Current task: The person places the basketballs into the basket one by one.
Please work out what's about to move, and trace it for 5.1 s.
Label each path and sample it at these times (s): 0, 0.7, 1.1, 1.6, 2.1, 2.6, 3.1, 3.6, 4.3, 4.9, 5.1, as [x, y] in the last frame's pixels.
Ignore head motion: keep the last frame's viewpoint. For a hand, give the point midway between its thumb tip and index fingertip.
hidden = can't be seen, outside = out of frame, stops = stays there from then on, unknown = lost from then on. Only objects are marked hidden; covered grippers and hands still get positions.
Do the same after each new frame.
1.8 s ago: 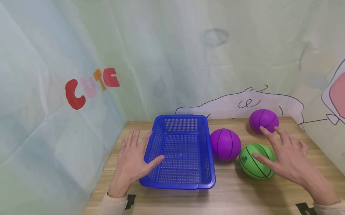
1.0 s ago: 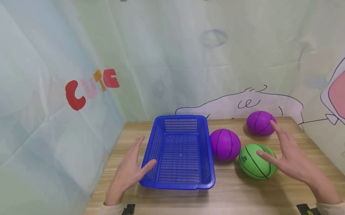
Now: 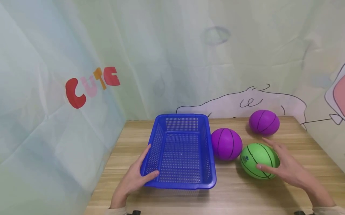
green basketball: [260, 161] [260, 161] [267, 151] [264, 134] [242, 127] [221, 130] [202, 142] [194, 148] [190, 161] [189, 164] [189, 165]
right hand: [252, 150] [251, 153] [259, 144] [257, 127] [236, 121] [215, 125] [198, 137] [188, 145] [184, 157] stops

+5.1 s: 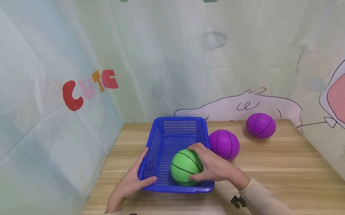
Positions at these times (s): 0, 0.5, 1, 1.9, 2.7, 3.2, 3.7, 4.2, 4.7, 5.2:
right hand: [181, 161] [181, 156] [183, 155] [213, 120] [236, 110] [232, 117] [228, 123] [225, 129] [221, 134] [219, 138]

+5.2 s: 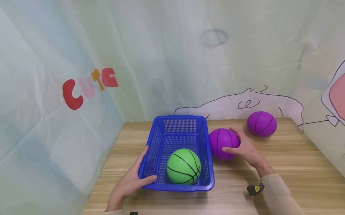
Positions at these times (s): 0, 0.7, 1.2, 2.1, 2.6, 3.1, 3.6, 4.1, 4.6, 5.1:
purple basketball: [224, 144] [225, 145] [227, 141] [219, 123] [207, 120] [197, 122] [192, 124] [191, 126] [189, 129] [186, 134]
right hand: [220, 137] [219, 139] [223, 135] [216, 118] [203, 116] [192, 117] [187, 119] [185, 122] [185, 125] [183, 130]

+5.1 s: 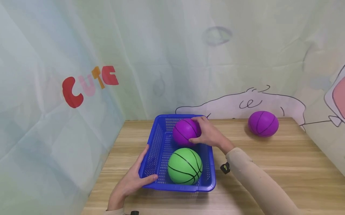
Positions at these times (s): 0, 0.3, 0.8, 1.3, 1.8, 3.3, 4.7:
right hand: [184, 129] [186, 129] [187, 128] [188, 123] [191, 116] [240, 80] [268, 75]

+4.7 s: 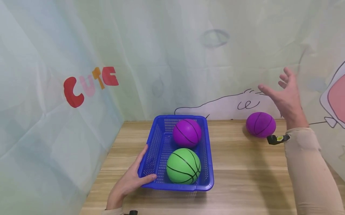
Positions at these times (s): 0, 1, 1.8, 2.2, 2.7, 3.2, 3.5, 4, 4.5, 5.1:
purple basketball: [261, 125] [261, 125] [261, 125] [259, 125] [259, 126] [259, 126] [260, 125] [264, 115] [262, 105] [253, 98]
right hand: [265, 77] [261, 100] [259, 114] [256, 117] [255, 118] [256, 119] [256, 118] [259, 108] [257, 97] [247, 90]

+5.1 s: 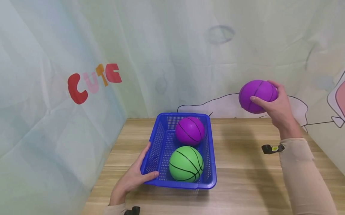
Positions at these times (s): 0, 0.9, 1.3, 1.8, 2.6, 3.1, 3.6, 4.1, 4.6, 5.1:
purple basketball: [258, 97] [230, 93] [213, 95] [193, 99] [175, 112] [171, 127] [171, 134] [166, 138] stops
right hand: [252, 89] [224, 87] [206, 89] [187, 92] [167, 106] [164, 121] [160, 127] [161, 129] stops

